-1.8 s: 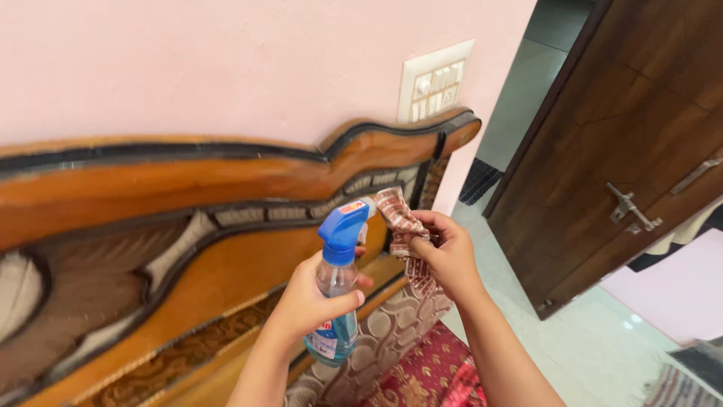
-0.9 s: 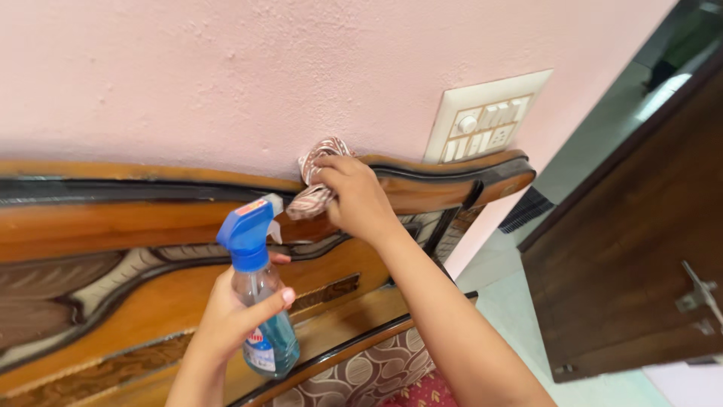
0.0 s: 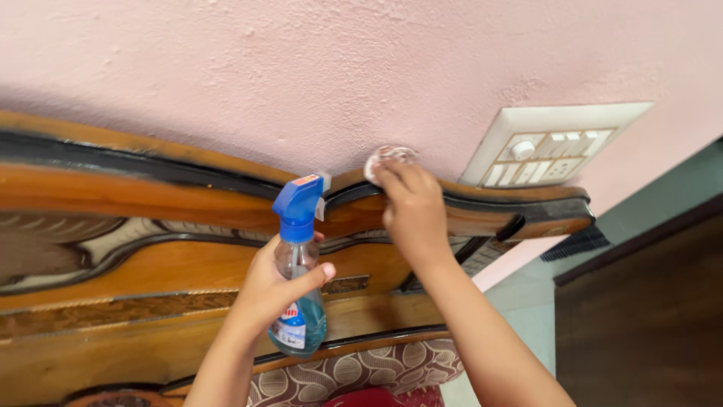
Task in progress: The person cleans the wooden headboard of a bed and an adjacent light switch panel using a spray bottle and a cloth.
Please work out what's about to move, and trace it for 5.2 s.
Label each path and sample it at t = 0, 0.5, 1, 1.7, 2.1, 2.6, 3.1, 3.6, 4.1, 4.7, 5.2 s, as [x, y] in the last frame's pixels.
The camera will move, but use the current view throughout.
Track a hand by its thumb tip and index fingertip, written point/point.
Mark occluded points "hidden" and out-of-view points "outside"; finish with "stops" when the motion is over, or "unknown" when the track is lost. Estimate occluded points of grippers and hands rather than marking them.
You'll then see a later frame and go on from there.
blue spray bottle: [297, 265] [320, 259] [304, 270] [252, 280] [243, 289] [280, 273] [318, 251] [315, 291] [335, 299] [332, 294] [310, 300]
brown and white patterned cloth: [389, 162] [434, 169] [406, 169] [360, 177] [398, 174] [407, 180] [414, 177] [403, 183] [402, 183] [402, 184] [324, 183]
left hand: [329, 272]/[319, 242] [336, 248]/[345, 232] [326, 265]/[321, 246] [269, 273]/[274, 236] [261, 278]/[263, 236] [306, 263]/[297, 223] [342, 237]/[318, 206] [342, 267]/[320, 243] [354, 257]/[339, 246] [346, 251]/[337, 249] [325, 262]/[311, 249]
right hand: [398, 198]/[382, 172] [441, 213]/[426, 180] [412, 215]/[396, 183] [364, 210]/[349, 194] [389, 215]/[381, 192] [406, 219]/[400, 193] [413, 217]/[408, 188] [413, 195]/[400, 165] [413, 194]/[400, 164] [414, 195]/[402, 166] [337, 223]/[315, 204]

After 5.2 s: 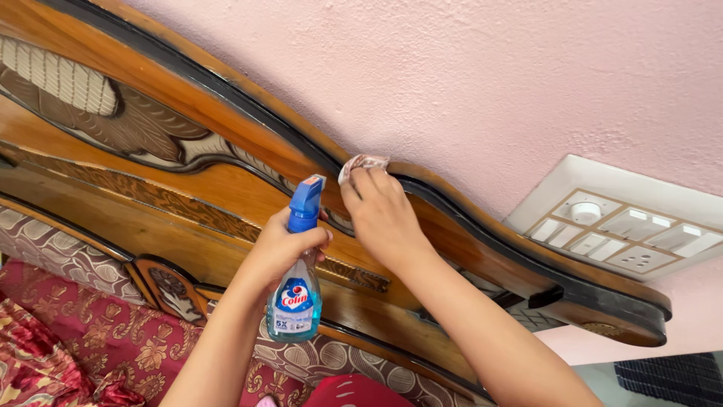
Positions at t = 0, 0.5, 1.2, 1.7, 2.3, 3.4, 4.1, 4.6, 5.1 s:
blue spray bottle: [299, 258] [250, 243] [233, 229] [227, 229] [233, 230] [244, 236] [249, 226] [246, 187] [242, 198]
brown and white patterned cloth: [361, 166] [381, 152] [388, 165] [392, 198] [379, 158] [301, 137] [303, 135] [348, 173] [314, 148]
left hand: [328, 234]/[325, 218] [280, 224]/[282, 208] [262, 219]/[271, 204] [257, 221]/[268, 207] [261, 224]/[274, 210] [273, 232]/[286, 216] [277, 225]/[291, 209] [270, 186]/[287, 163] [265, 193]/[271, 157]
right hand: [356, 207]/[345, 181] [380, 175]/[376, 166] [382, 204]/[371, 182] [374, 229]/[363, 202] [363, 190]/[360, 168] [308, 142]/[309, 127] [309, 152]/[304, 133] [349, 191]/[345, 170] [311, 177]/[308, 144]

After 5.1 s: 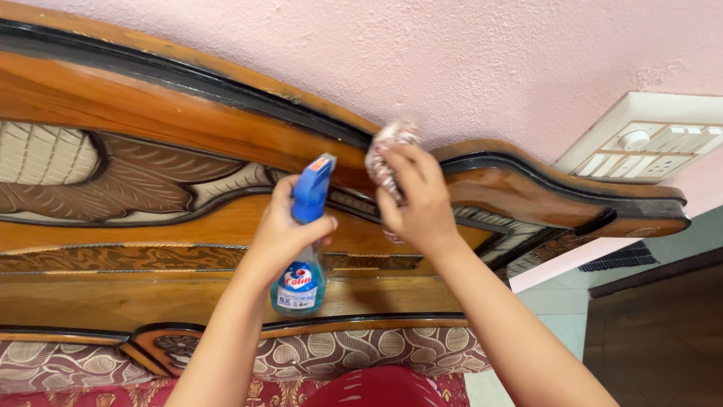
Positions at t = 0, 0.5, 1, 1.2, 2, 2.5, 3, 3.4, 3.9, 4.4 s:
blue spray bottle: [304, 235] [286, 245] [318, 238] [337, 238] [367, 228] [374, 224] [373, 222] [371, 221] [399, 212] [392, 210]
brown and white patterned cloth: [387, 155] [377, 137] [387, 139] [444, 121] [502, 147] [454, 132] [453, 140] [466, 144] [484, 146] [464, 154]
left hand: [333, 221]/[311, 181] [311, 235]/[304, 201] [349, 228]/[337, 236] [364, 233]/[356, 237] [392, 222]/[380, 219] [397, 219]/[387, 214] [397, 215]/[386, 212] [393, 214]/[382, 211] [421, 206]/[409, 202] [414, 203]/[403, 199]
right hand: [387, 186]/[385, 153] [386, 169]/[370, 145] [394, 177]/[376, 152] [431, 169]/[421, 143] [505, 185]/[494, 158] [448, 176]/[436, 156] [435, 181]/[434, 161] [447, 176]/[450, 159] [459, 181]/[465, 158] [442, 196]/[446, 169]

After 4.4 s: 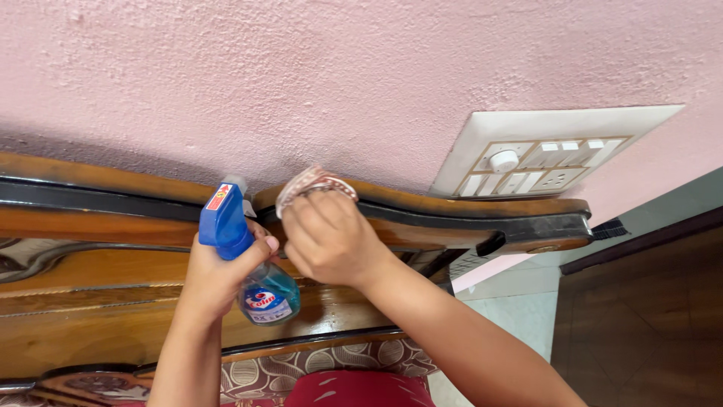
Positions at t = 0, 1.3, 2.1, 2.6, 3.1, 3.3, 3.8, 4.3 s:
blue spray bottle: [243, 253] [210, 273] [225, 280] [256, 267] [258, 264] [257, 263] [267, 267] [264, 272]
brown and white patterned cloth: [313, 185] [325, 188] [397, 209] [403, 209] [461, 211] [488, 211] [434, 216] [476, 217]
left hand: [272, 241]/[260, 236] [242, 269]/[233, 266] [256, 277]/[246, 270] [286, 268]/[276, 258] [286, 265]/[275, 251] [287, 265]/[276, 253] [296, 270]/[286, 260] [293, 271]/[284, 262]
right hand: [289, 238]/[286, 208] [313, 222]/[307, 202] [390, 222]/[385, 210] [392, 232]/[387, 215] [450, 232]/[445, 220] [477, 228]/[470, 221] [426, 234]/[418, 223] [469, 236]/[460, 228]

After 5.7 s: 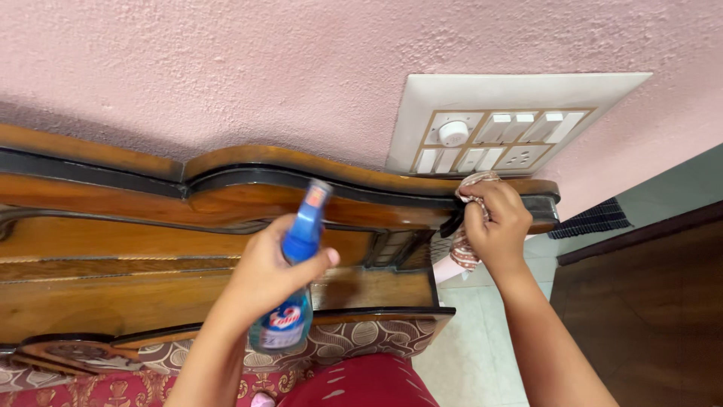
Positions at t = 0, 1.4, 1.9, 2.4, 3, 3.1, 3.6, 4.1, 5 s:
blue spray bottle: [294, 267] [322, 263] [324, 257] [332, 251] [258, 238] [259, 233] [269, 236] [260, 256] [269, 258]
brown and white patterned cloth: [471, 203] [471, 203] [472, 201] [445, 208] [348, 163] [385, 171] [407, 167] [431, 151] [403, 180]
left hand: [334, 257]/[315, 237] [363, 246]/[365, 215] [373, 233]/[370, 217] [370, 242]/[367, 216] [290, 227]/[286, 199] [291, 224]/[289, 195] [301, 226]/[299, 197] [296, 248]/[293, 218] [303, 252]/[299, 223]
right hand: [478, 200]/[468, 191] [472, 207]/[463, 195] [473, 207]/[465, 194] [446, 200]/[445, 181] [351, 204]/[330, 177] [385, 211]/[363, 183] [419, 196]/[397, 172] [428, 183]/[405, 166] [403, 203]/[403, 171]

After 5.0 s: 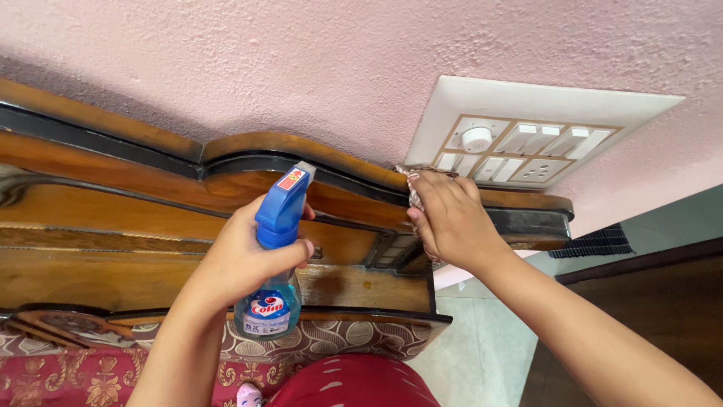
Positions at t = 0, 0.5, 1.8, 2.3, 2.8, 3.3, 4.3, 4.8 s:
blue spray bottle: [275, 253] [275, 248] [280, 253] [286, 257] [287, 258] [291, 258] [303, 267] [307, 269]
brown and white patterned cloth: [415, 187] [410, 167] [527, 171] [540, 206] [527, 177] [518, 183] [513, 170] [516, 170]
left hand: [309, 250]/[308, 220] [311, 246]/[309, 215] [314, 253]/[314, 220] [322, 259]/[322, 227] [322, 260]/[325, 226] [326, 260]/[327, 227] [339, 271]/[341, 236] [344, 273]/[345, 239]
right hand: [412, 209]/[415, 177] [388, 201]/[393, 169] [511, 195]/[506, 172] [548, 205]/[551, 185] [518, 207]/[504, 171] [510, 215]/[491, 188] [488, 192]/[477, 169] [494, 184]/[488, 167]

